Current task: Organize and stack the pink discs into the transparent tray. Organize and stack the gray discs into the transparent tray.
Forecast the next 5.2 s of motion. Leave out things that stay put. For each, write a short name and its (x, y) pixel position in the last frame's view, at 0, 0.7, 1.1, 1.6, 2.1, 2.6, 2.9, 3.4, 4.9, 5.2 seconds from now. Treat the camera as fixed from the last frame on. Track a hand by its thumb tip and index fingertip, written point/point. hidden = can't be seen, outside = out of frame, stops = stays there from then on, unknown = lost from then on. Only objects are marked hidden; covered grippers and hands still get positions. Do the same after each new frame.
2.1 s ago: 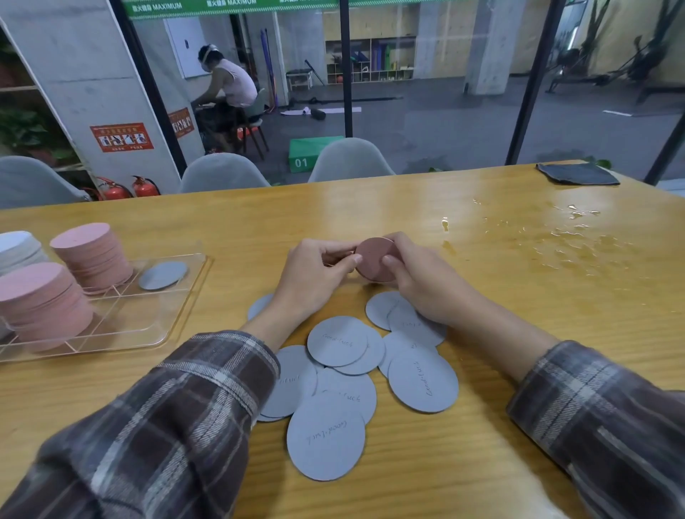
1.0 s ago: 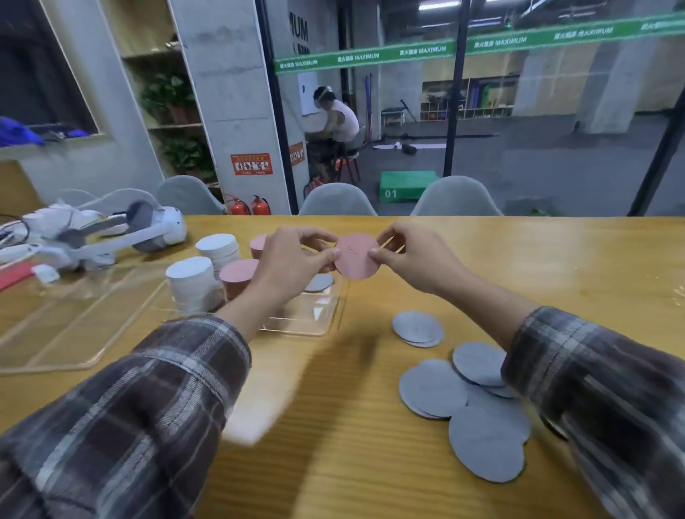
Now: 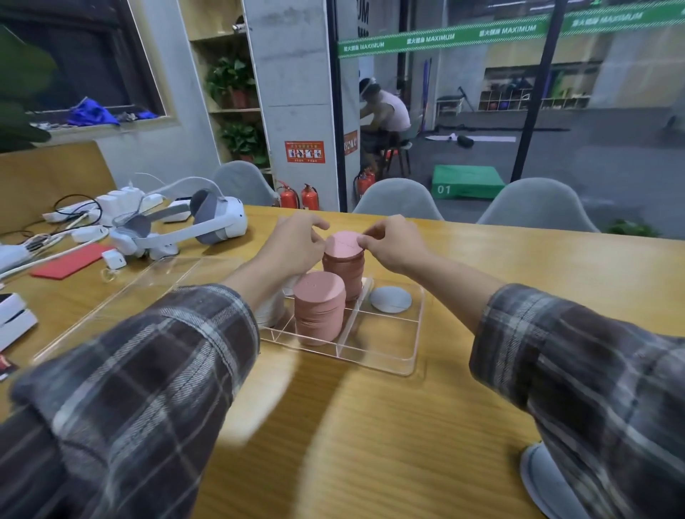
gray disc: (543, 388) (543, 388) (543, 388) (543, 388) (593, 392) (639, 393) (651, 385) hidden hidden hidden
gray disc: hidden hidden hidden hidden hidden (538, 389) (563, 388) (623, 386) (669, 404) (679, 402)
gray disc: (630, 452) (630, 452) (630, 452) (630, 452) (630, 452) (630, 452) (630, 452) (630, 452) (660, 474) (630, 446)
left hand: (323, 237)/(326, 226) (353, 266)/(336, 225) (423, 272)/(418, 244) (569, 400)/(524, 350) (611, 428)/(586, 356) (559, 406)/(525, 371) (558, 396)/(578, 353) (612, 379)/(606, 342) outside/(645, 436) (645, 461)/(640, 421)
right hand: (362, 234)/(365, 241) (362, 253)/(362, 235) (441, 284)/(434, 271) (629, 400)/(609, 385) (624, 386)/(609, 385) (646, 374)/(645, 385) (655, 372)/(649, 371) (645, 376)/(632, 387) (684, 392)/(672, 387) outside/(679, 387)

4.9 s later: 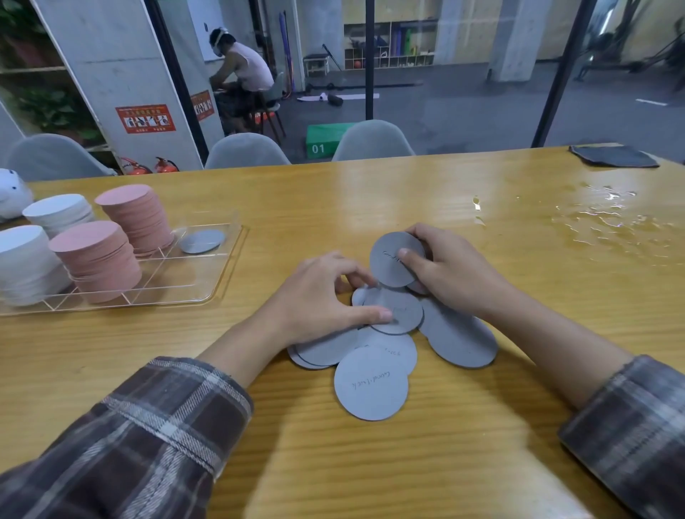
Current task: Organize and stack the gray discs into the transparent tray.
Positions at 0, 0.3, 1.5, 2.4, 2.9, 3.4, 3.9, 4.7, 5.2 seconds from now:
gray disc: (393, 310) (375, 298) (402, 247) hidden hidden hidden hidden hidden hidden
gray disc: hidden (385, 304) (370, 286) (399, 251) hidden hidden hidden hidden hidden
gray disc: (392, 312) (392, 312) (392, 312) (372, 299) (380, 267) (377, 266) (371, 265) hidden hidden
gray disc: (326, 339) (326, 339) (326, 339) (326, 339) (326, 339) (321, 340) (344, 296) (378, 267) (378, 267)
gray disc: (318, 345) (318, 345) (318, 345) (318, 345) (318, 345) (318, 345) (318, 345) (334, 324) (342, 301)
left hand: (392, 316)/(378, 286) (374, 302)/(371, 275) (358, 281)/(355, 264) (371, 298)/(360, 277) (358, 266)/(347, 259) (335, 341)/(343, 311) (337, 276)/(330, 273) (342, 323)/(336, 300) (338, 286)/(331, 276)
right hand: (401, 246)/(398, 246) (405, 243)/(398, 244) (410, 236)/(405, 244) (409, 240)/(400, 243) (386, 252)/(377, 257) (389, 253)/(379, 249) (388, 253)/(375, 252) (386, 252)/(376, 253) (387, 251)/(370, 237)

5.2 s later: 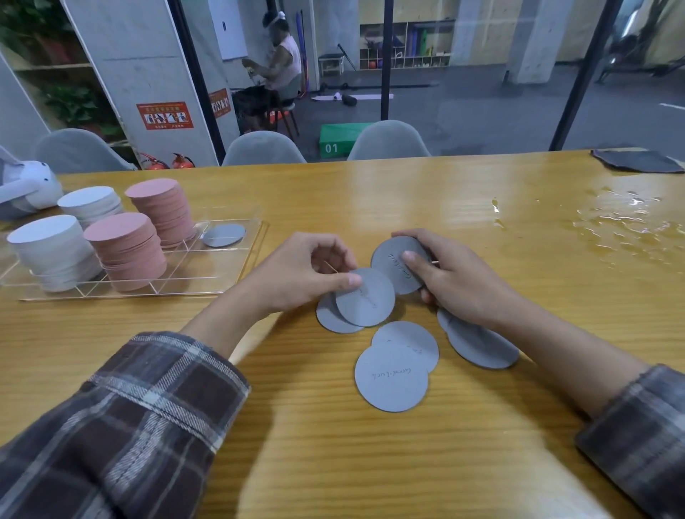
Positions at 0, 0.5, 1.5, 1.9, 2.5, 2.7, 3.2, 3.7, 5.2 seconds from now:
gray disc: (365, 296) (385, 273) (400, 261) hidden hidden hidden hidden hidden hidden
gray disc: (342, 310) (342, 310) (370, 277) (387, 272) (404, 259) (405, 261) hidden hidden hidden
gray disc: (391, 376) (391, 376) (391, 376) (391, 376) (389, 369) (381, 335) (386, 269) (410, 256) hidden
gray disc: (407, 348) (407, 348) (407, 348) (407, 348) (407, 348) (403, 336) (406, 317) (404, 318) (469, 246)
left hand: (359, 282)/(352, 272) (374, 267)/(360, 258) (368, 285)/(358, 256) (377, 279)/(372, 251) (399, 355)/(393, 319) (389, 325)/(389, 310) (366, 261)/(356, 261) (399, 321)/(390, 295) (481, 340)/(468, 304)
right hand: (408, 249)/(391, 235) (389, 266)/(376, 253) (406, 250)/(386, 238) (400, 246)/(376, 238) (408, 251)/(397, 223) (410, 253)/(396, 226) (409, 246)/(387, 234) (413, 249)/(405, 219) (479, 240)/(466, 212)

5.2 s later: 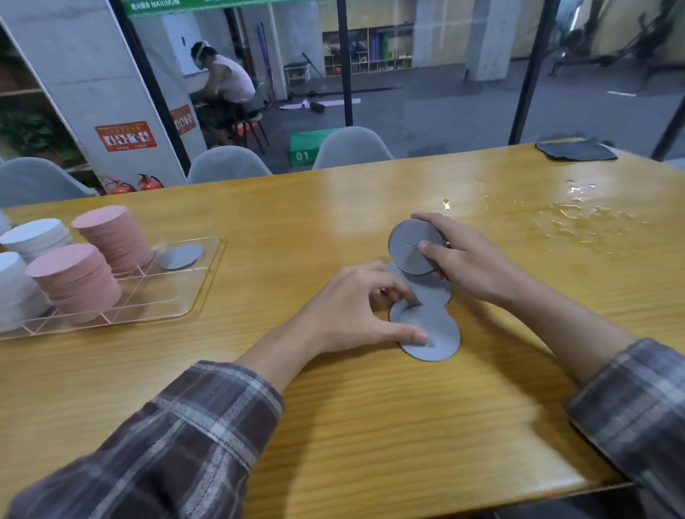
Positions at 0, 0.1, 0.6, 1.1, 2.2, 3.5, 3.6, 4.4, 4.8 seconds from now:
gray disc: (428, 333) (415, 323) (390, 266) (409, 249) hidden hidden hidden hidden hidden
gray disc: (414, 316) (414, 316) (414, 316) (414, 316) (399, 249) hidden hidden hidden hidden
gray disc: (427, 289) (427, 289) (427, 289) (427, 289) (427, 289) (400, 261) (407, 253) (411, 250) (400, 252)
gray disc: hidden (395, 278) (395, 278) (395, 278) (395, 278) (395, 278) (395, 278) (379, 279) (373, 266)
left hand: (425, 336)/(413, 303) (413, 326)/(407, 299) (375, 261)/(366, 252) (396, 281)/(381, 273) (387, 258)/(372, 247) (383, 253)/(377, 245) (386, 259)/(376, 256) (371, 280)/(380, 253) (367, 256)/(371, 242)
right hand: (422, 240)/(410, 215) (423, 238)/(411, 213) (415, 243)/(391, 227) (414, 243)/(406, 212) (401, 245)/(399, 219) (407, 251)/(397, 227) (414, 243)/(406, 217) (416, 240)/(410, 215) (405, 243)/(401, 211)

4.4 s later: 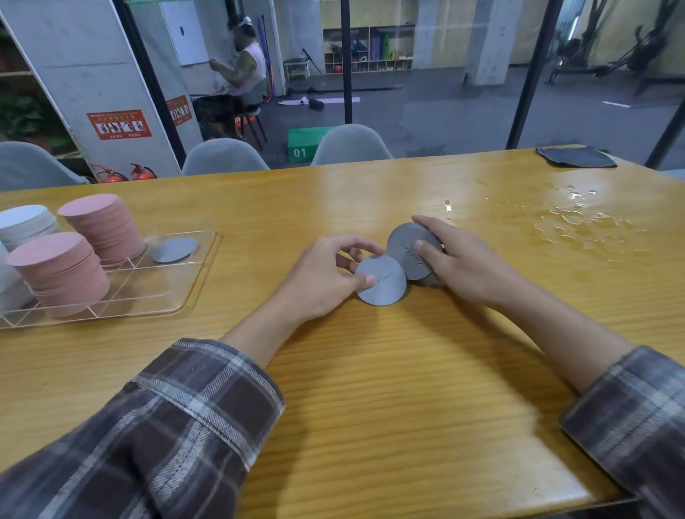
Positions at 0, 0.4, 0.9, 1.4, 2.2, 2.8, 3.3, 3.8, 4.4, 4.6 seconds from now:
gray disc: (380, 279) (374, 266) (389, 259) (388, 258) (309, 260) (179, 221) (171, 233) (173, 239) stops
left hand: (372, 281)/(382, 252) (369, 255)/(373, 241) (372, 255)/(360, 255) (372, 254)/(367, 221) (289, 250)/(302, 248) (154, 207)/(154, 197) (138, 232)/(148, 225) (140, 232)/(145, 223) (269, 227)/(272, 211) (360, 236)/(356, 213)
right hand: (419, 240)/(413, 215) (408, 243)/(404, 211) (398, 245)/(395, 215) (397, 259)/(397, 220) (325, 254)/(324, 246) (192, 211)/(200, 201) (181, 224)/(191, 224) (180, 228)/(189, 224) (299, 217)/(298, 219) (391, 232)/(392, 231)

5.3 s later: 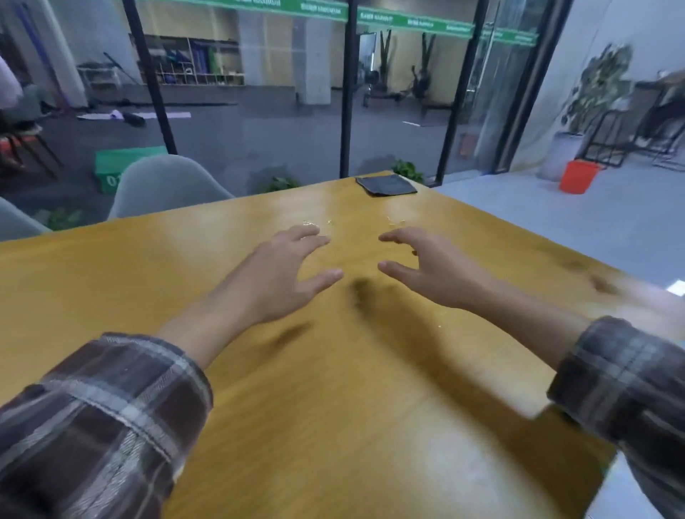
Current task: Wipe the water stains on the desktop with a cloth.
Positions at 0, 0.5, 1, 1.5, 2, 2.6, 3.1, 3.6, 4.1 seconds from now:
dark gray cloth: (385, 185) (385, 185) (385, 185) (385, 185) (383, 188) (370, 228) (324, 237) (349, 256) (360, 278)
left hand: (339, 270)/(328, 235) (316, 184)/(296, 164) (373, 168)/(346, 152) (369, 179)/(341, 168) (345, 198)/(327, 194) (285, 237)/(261, 225) (204, 295)/(189, 283) stops
right hand: (380, 261)/(379, 237) (367, 186)/(374, 166) (393, 164)/(396, 146) (383, 177)/(382, 166) (370, 191)/(371, 181) (359, 235)/(353, 223) (305, 244)/(303, 223) (343, 264)/(324, 245) (349, 287)/(331, 269)

